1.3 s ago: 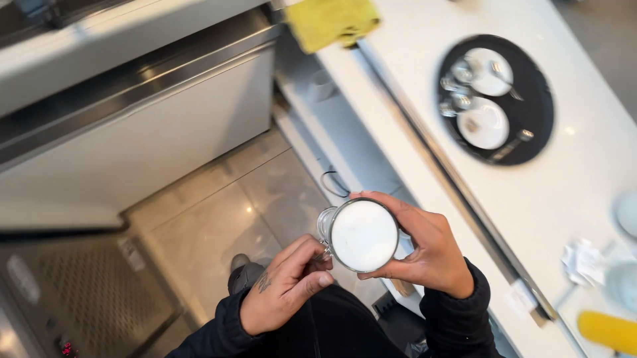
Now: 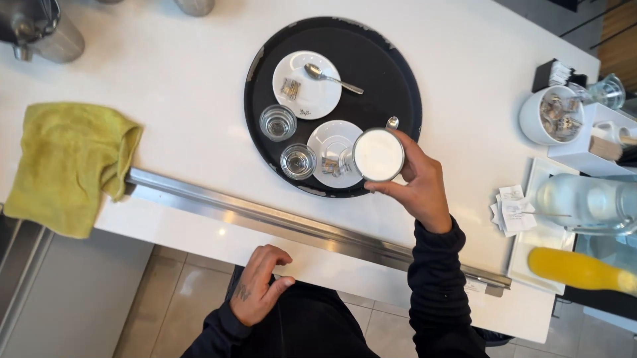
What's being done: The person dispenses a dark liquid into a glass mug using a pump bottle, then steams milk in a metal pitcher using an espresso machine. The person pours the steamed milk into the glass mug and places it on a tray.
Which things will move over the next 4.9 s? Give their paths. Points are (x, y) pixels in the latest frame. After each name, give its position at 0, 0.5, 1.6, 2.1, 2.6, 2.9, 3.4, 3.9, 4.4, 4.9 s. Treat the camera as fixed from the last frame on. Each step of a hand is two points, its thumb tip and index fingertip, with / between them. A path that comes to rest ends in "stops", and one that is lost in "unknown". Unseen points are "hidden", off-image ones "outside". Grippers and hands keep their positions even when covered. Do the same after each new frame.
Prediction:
glass mug of milk: (373, 156) (362, 132) (363, 136) (379, 131) hidden hidden hidden hidden hidden hidden
left hand: (293, 275)/(288, 261) (296, 272)/(288, 259) (299, 268)/(292, 261) (256, 326)/(258, 345) outside outside outside outside outside outside
right hand: (365, 186)/(386, 129) (355, 160)/(369, 108) (357, 164)/(369, 113) (432, 157)/(434, 148) (157, 275)/(182, 273) outside outside outside unknown

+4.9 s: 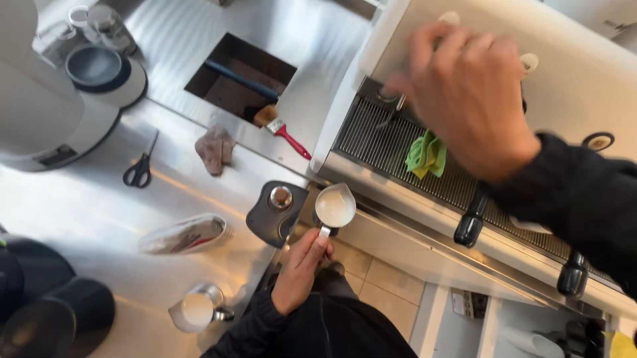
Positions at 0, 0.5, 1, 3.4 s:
metal milk pitcher: (334, 208) (331, 209) (298, 250) (217, 259)
black steam knob: (425, 55) (434, 54) (445, 82) (445, 82)
left hand: (323, 238)/(329, 254) (320, 239)/(326, 257) (284, 288)/(292, 302) (200, 297)/(210, 304)
right hand: (394, 98)/(430, 32) (426, 91)/(410, 65) (400, 154)/(422, 143) (284, 133)/(292, 127)

